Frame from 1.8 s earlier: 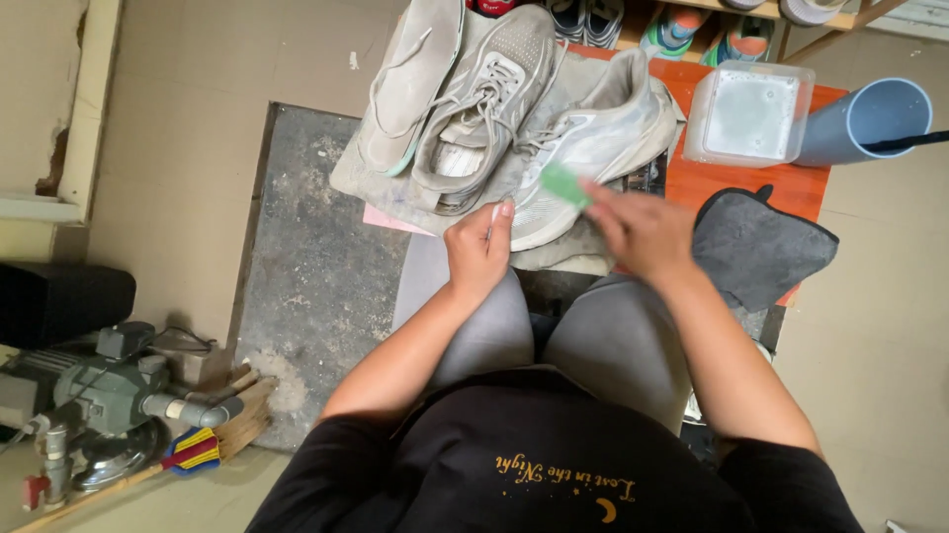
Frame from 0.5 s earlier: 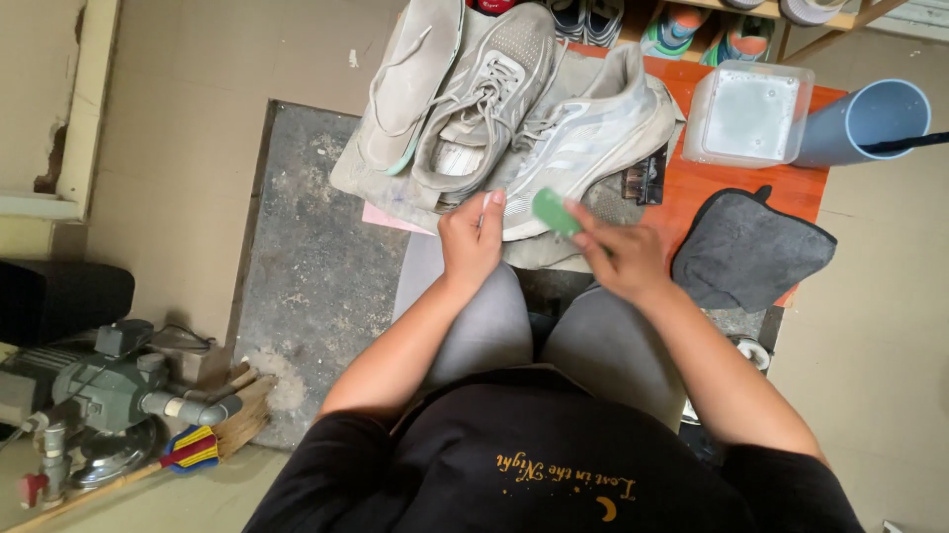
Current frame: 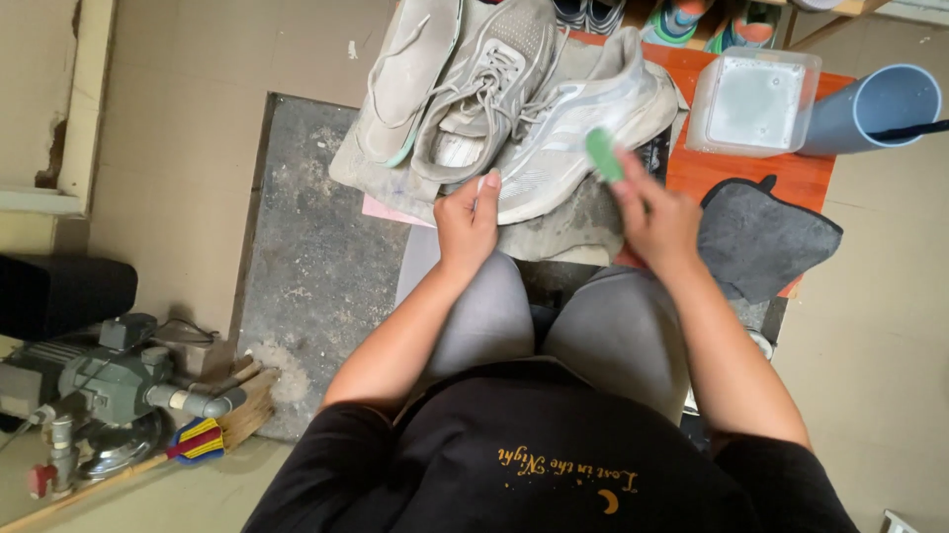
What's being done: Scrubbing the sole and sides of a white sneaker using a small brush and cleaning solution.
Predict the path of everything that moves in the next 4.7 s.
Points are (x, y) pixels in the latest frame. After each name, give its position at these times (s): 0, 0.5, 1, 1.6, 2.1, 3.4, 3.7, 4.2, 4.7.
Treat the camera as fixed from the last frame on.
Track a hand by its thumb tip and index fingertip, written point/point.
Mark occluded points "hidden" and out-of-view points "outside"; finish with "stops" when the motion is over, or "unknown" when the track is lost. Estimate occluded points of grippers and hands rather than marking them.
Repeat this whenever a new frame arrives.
small green scrub brush: (608, 161) (580, 178) (565, 191) (615, 150) (545, 211) (553, 208) (601, 154) (555, 196) (573, 185)
right hand: (618, 185)/(617, 155) (585, 200)/(578, 172) (575, 213)/(571, 187) (619, 174)/(631, 137) (549, 220)/(581, 231) (556, 220)/(594, 228) (597, 171)/(633, 189) (557, 204)/(586, 222) (575, 200)/(601, 201)

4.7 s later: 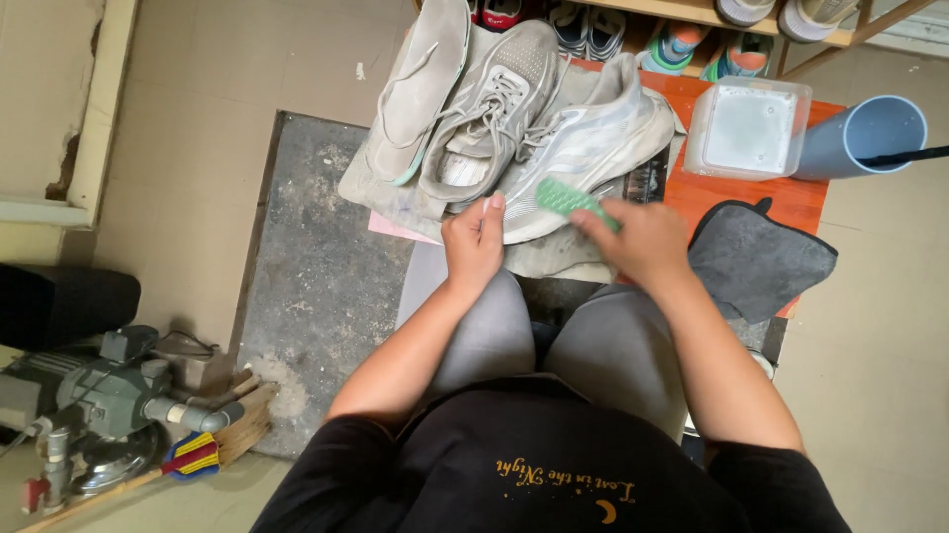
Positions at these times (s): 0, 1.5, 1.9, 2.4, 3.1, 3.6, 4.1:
white sneaker with pale stripes: (590, 148) (576, 157) stops
small green scrub brush: (575, 204) (597, 185) (553, 205) (543, 202) (572, 181) (560, 190) (546, 204)
left hand: (495, 200)/(495, 233) (546, 247)/(509, 179) (550, 245)/(518, 182) (548, 238)/(534, 202) (546, 236)/(535, 197) stops
right hand: (578, 218)/(602, 220) (603, 192)/(624, 199) (550, 197)/(588, 203) (530, 197)/(580, 192) (563, 181)/(612, 174) (544, 203)/(595, 167) (530, 212)/(577, 184)

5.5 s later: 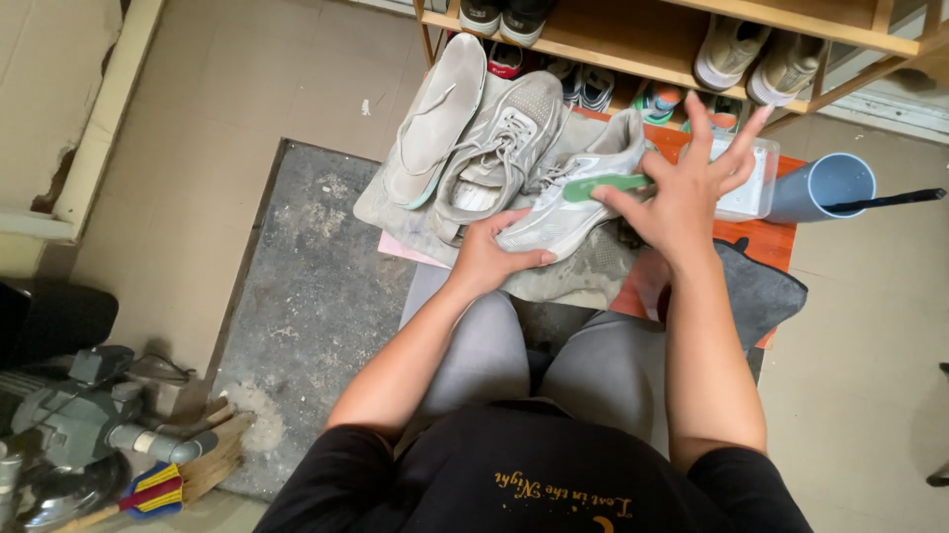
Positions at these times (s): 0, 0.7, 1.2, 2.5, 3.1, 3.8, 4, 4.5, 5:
small green scrub brush: (602, 187) (595, 194) (558, 218) (745, 186) (746, 186) (682, 181) (595, 224) (584, 210) (587, 191)
left hand: (550, 259)/(531, 211) (556, 258)/(541, 221) (553, 257)/(531, 215) (553, 257)/(533, 212) (551, 259)/(532, 211) (554, 263)/(533, 212) (556, 261)/(542, 219) (544, 240)/(538, 218) (537, 236)/(537, 210)
right hand: (594, 182)/(647, 192) (582, 200)/(623, 191) (542, 218)/(580, 211) (746, 211)/(758, 219) (759, 213)/(751, 219) (722, 217)/(707, 203) (616, 217)/(639, 225) (610, 190)/(611, 196) (567, 187)/(615, 176)

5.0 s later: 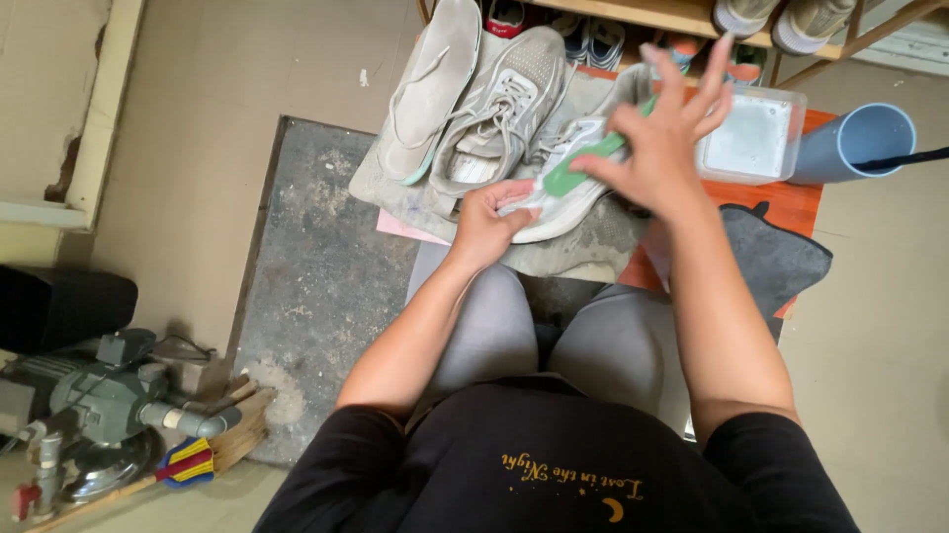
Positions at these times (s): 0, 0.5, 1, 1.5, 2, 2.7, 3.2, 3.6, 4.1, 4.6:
small green scrub brush: (587, 161) (563, 175) (590, 153) (546, 189) (564, 176) (551, 181) (586, 155) (592, 148) (585, 179) (535, 194)
left hand: (537, 212)/(537, 184) (523, 216)/(531, 180) (517, 208)/(472, 137) (514, 213)/(458, 138) (515, 208)/(454, 140) (510, 210)/(449, 141) (511, 205)/(448, 139) (519, 207)/(460, 138) (544, 219)/(531, 204) (542, 221)/(534, 211)
right hand: (566, 158)/(619, 144) (543, 181)/(583, 158) (577, 147)/(621, 135) (526, 193)/(571, 171) (550, 173)/(586, 165) (539, 179)/(574, 173) (573, 149)/(610, 145) (581, 140)/(630, 145) (564, 172)/(616, 172) (511, 196)/(558, 190)

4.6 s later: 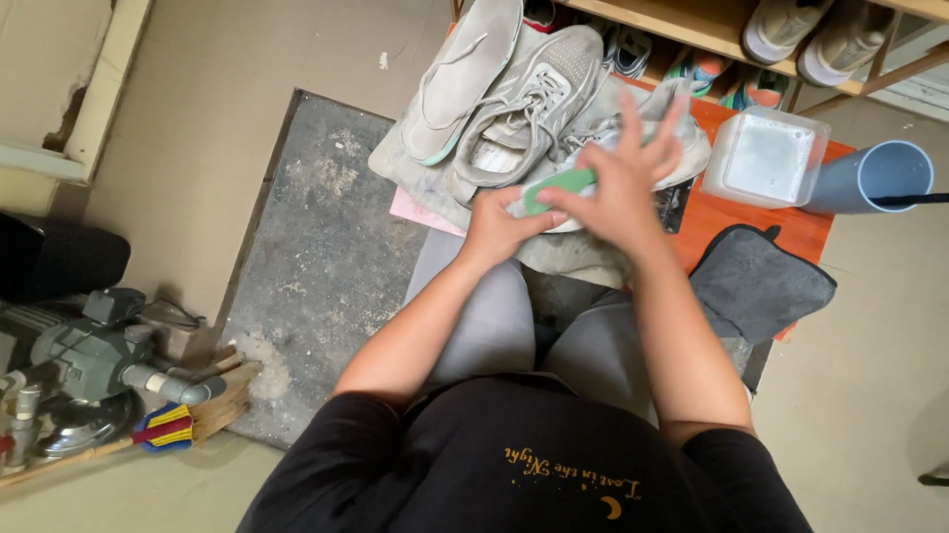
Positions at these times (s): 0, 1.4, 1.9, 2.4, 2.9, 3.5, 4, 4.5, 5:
white sneaker with pale stripes: (602, 154) (610, 163) (618, 161) (619, 162) (620, 166) (627, 155) stops
small green scrub brush: (560, 188) (622, 171) (615, 179) (580, 204) (593, 200) (643, 162) (594, 188) (584, 191) (641, 177)
left hand: (562, 217)/(554, 206) (568, 228)/(512, 131) (568, 227)/(492, 131) (571, 237)/(494, 139) (569, 243)/(552, 160) (582, 246)/(568, 188) (574, 233)/(555, 163) (567, 232)/(555, 181) (569, 236)/(558, 181)
right hand: (538, 187)/(582, 187) (601, 164)/(646, 174) (596, 168)/(637, 182) (561, 196)/(596, 210) (576, 190)/(614, 205) (634, 161)/(660, 170) (574, 186)/(621, 179) (564, 192)/(608, 180) (625, 181)/(663, 182)

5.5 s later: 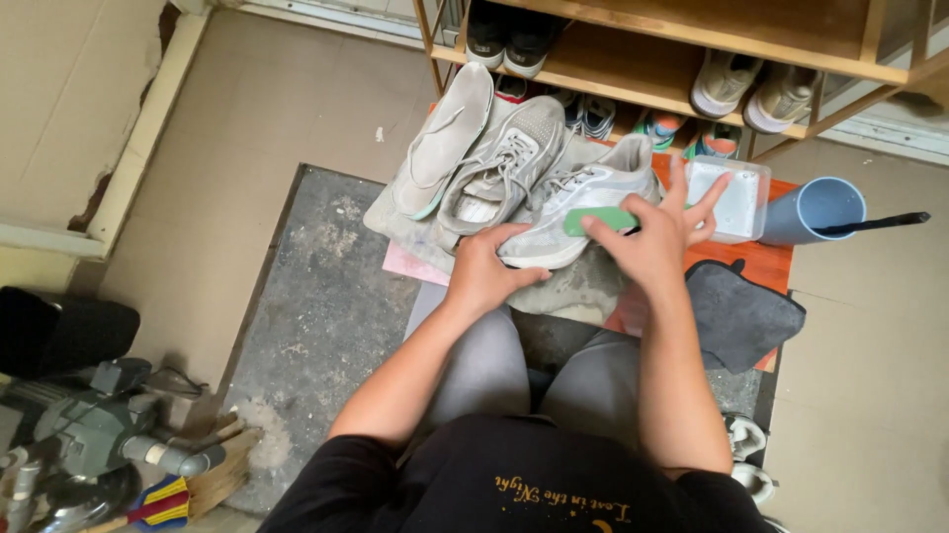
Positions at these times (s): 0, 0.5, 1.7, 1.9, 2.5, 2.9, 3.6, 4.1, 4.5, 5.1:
white sneaker with pale stripes: (584, 204) (581, 202) (582, 200) (577, 204) (573, 195) (572, 193) stops
small green scrub brush: (602, 221) (550, 243) (563, 235) (622, 196) (565, 228) (558, 238) (591, 202) (553, 240) (558, 227) (630, 171)
left hand: (546, 275)/(532, 226) (547, 276)/(533, 226) (540, 276)/(522, 226) (541, 277)/(520, 227) (531, 270)/(510, 228) (528, 260)/(510, 206) (535, 265)/(511, 216) (530, 265)/(511, 222) stops
right hand: (584, 226)/(621, 222) (522, 251)/(563, 233) (548, 235)/(580, 234) (618, 194)/(648, 208) (560, 240)/(590, 245) (555, 250)/(584, 255) (586, 214)/(611, 233) (550, 250)/(579, 258) (561, 232)/(591, 241) (625, 172)/(651, 195)

